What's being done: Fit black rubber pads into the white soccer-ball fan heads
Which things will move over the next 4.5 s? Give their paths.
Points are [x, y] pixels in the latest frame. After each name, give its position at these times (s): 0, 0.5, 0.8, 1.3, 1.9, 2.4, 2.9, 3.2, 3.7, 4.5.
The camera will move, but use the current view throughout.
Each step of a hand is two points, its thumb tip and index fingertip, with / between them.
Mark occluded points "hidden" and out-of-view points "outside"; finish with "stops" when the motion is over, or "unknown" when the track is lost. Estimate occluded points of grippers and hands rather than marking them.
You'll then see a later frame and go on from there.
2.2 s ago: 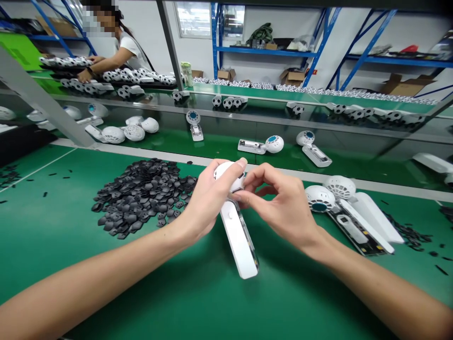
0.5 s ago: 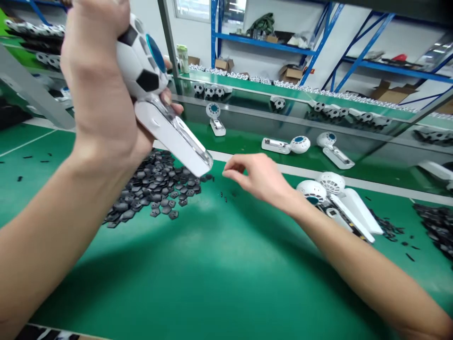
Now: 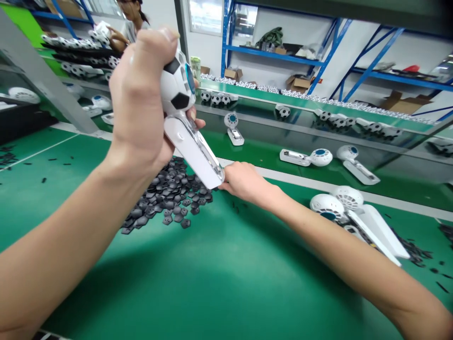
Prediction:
white soccer-ball handheld fan: [188, 118] [202, 138] [230, 171] [232, 171] [239, 176] [244, 188] [243, 194] [242, 206] [243, 204] [237, 163]
black pentagonal rubber pad: [180, 100] [203, 132] hidden hidden hidden hidden hidden hidden hidden hidden
black pentagonal rubber pad: hidden hidden [269, 159] [282, 153] [272, 177] [267, 197] [253, 210] [256, 209] [260, 208] hidden
left hand: [168, 33]/[176, 58] [217, 85]/[213, 94] [241, 136]/[242, 147] [242, 141]/[243, 151] [247, 155]/[257, 169] [252, 192]/[271, 175] [255, 200]/[264, 191] [261, 210]/[269, 209] [263, 204]/[269, 210] [237, 102]/[243, 132]
right hand: [222, 183]/[224, 186] [237, 159]/[230, 163] [269, 154]/[273, 159] [282, 155]/[276, 152] [274, 173]/[280, 177] [265, 195]/[282, 206] [245, 222]/[266, 215] [254, 240]/[268, 213] [240, 222]/[267, 206] [244, 205]/[241, 182]

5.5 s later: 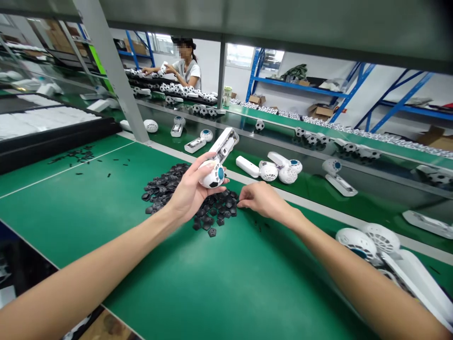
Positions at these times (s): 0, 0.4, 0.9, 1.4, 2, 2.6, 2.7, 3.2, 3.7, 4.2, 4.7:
white soccer-ball handheld fan: [219, 161] [222, 168] [224, 168] [225, 169] [223, 169] [225, 171] [226, 171] [228, 174] [236, 181] stops
black pentagonal rubber pad: [239, 201] [246, 187] [240, 194] [233, 198] [233, 197] [232, 200] [237, 201] [235, 202] hidden hidden hidden
left hand: [217, 164]/[216, 155] [224, 173]/[223, 174] [220, 185]/[227, 183] [222, 189]/[230, 185] [220, 190]/[229, 186] [225, 193]/[229, 187] [233, 196]/[230, 188] [239, 197]/[229, 191] [243, 205]/[235, 199] [241, 205]/[234, 198] [243, 207]/[239, 200]
right hand: [240, 204]/[242, 205] [241, 194]/[241, 189] [232, 198]/[238, 195] [231, 197]/[236, 203] [234, 196]/[237, 206] [232, 200]/[236, 207] [233, 202]/[234, 207] [236, 203]/[228, 209] [228, 215]/[220, 185] [226, 218]/[222, 184] [230, 214]/[227, 185]

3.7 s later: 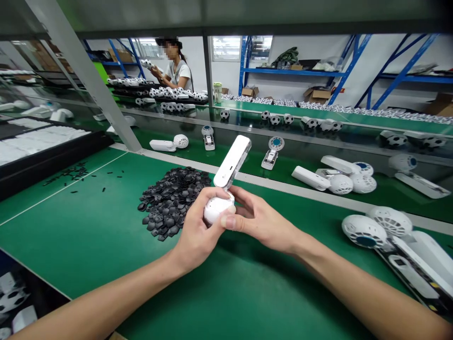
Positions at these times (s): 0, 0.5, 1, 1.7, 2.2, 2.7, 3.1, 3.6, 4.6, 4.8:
white soccer-ball handheld fan: [226, 182] [226, 179] [229, 181] [231, 181] [235, 181] [230, 180] [226, 177] [224, 178] [198, 163] [200, 163]
left hand: [235, 207]/[228, 201] [233, 207]/[227, 200] [236, 208]/[232, 202] [237, 201]/[234, 197] [231, 196]/[236, 195] [244, 218]/[233, 203] [243, 221]/[228, 199] [217, 184]/[218, 187] [197, 171]/[201, 167] [202, 175]/[201, 165]
right hand: [216, 221]/[212, 187] [214, 226]/[213, 187] [219, 220]/[219, 186] [222, 203]/[218, 187] [219, 212]/[221, 190] [214, 216]/[213, 183] [220, 214]/[218, 180] [243, 198]/[234, 184] [234, 205]/[232, 206] [239, 195]/[233, 196]

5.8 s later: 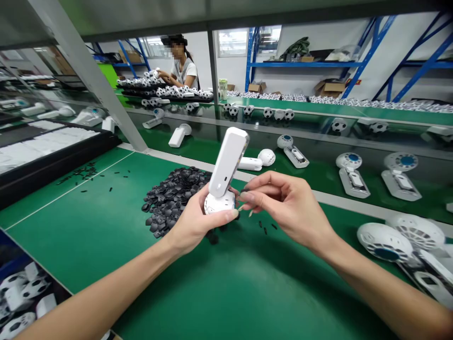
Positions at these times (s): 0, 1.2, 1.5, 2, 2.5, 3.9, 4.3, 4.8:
white soccer-ball handheld fan: [226, 176] [236, 188] [242, 202] [254, 226] [276, 170] [271, 142] stops
white soccer-ball handheld fan: [258, 161] [258, 161] [258, 161] [258, 161] [258, 161] [316, 139] [243, 149] [245, 201]
black pentagonal rubber pad: hidden hidden hidden hidden hidden [236, 215] [254, 215] [286, 218]
left hand: [239, 212]/[233, 193] [241, 221]/[226, 202] [235, 227]/[224, 210] [250, 248]/[239, 224] [272, 182]/[250, 182] [321, 118]/[324, 129] [260, 132]/[245, 142] [258, 182]/[243, 190]
right hand: [238, 196]/[246, 196] [220, 226]/[237, 223] [210, 246]/[221, 223] [228, 233]/[226, 244] [239, 215]/[246, 210] [238, 215]/[236, 218] [256, 216]/[256, 221] [295, 221]/[290, 233]

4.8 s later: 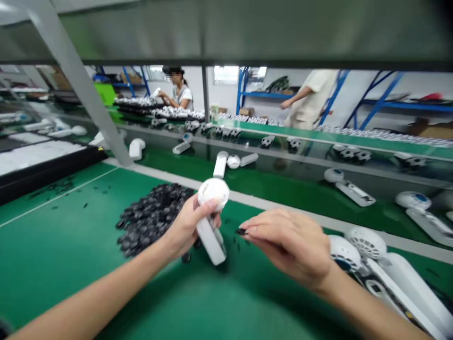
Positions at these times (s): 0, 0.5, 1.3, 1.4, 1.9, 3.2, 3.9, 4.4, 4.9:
white soccer-ball handheld fan: [212, 217] [210, 223] [214, 233] [213, 234] [194, 223] [205, 238] [217, 247] stops
black pentagonal rubber pad: [241, 231] [242, 204] [220, 225] [218, 225] hidden hidden [213, 214] [214, 216] [216, 218]
black pentagonal rubber pad: hidden hidden hidden hidden hidden [223, 219] [215, 227] [216, 233] [214, 235]
left hand: [224, 200]/[216, 207] [222, 202]/[215, 193] [221, 208]/[221, 206] [229, 221]/[220, 208] [211, 197]/[202, 188] [216, 198]/[209, 202] [222, 204]/[215, 216] [220, 207]/[214, 215] [222, 208]/[215, 217]
right hand: [249, 234]/[241, 244] [237, 207]/[246, 215] [209, 231]/[224, 234] [210, 233]/[221, 237] [234, 213]/[227, 215] [223, 220]/[219, 222] [215, 227]/[216, 232] [216, 234]/[218, 239] [210, 236]/[218, 241]

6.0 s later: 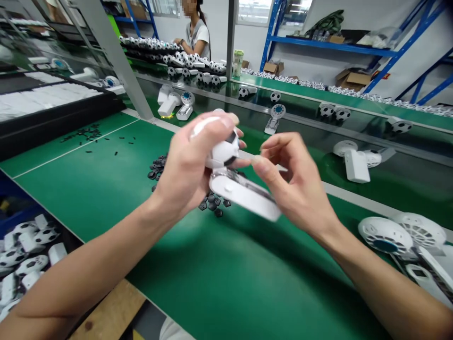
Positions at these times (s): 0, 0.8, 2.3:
white soccer-ball handheld fan: [234, 172] [178, 144] [244, 217]
black pentagonal rubber pad: [231, 137] [168, 102] hidden
black pentagonal rubber pad: [230, 161] [178, 130] hidden
black pentagonal rubber pad: hidden [218, 216] [256, 214]
left hand: [239, 124]/[233, 136] [164, 74]/[158, 90] [257, 223]/[272, 206]
right hand: [238, 171]/[250, 162] [220, 221]/[225, 221] [241, 221]/[267, 224]

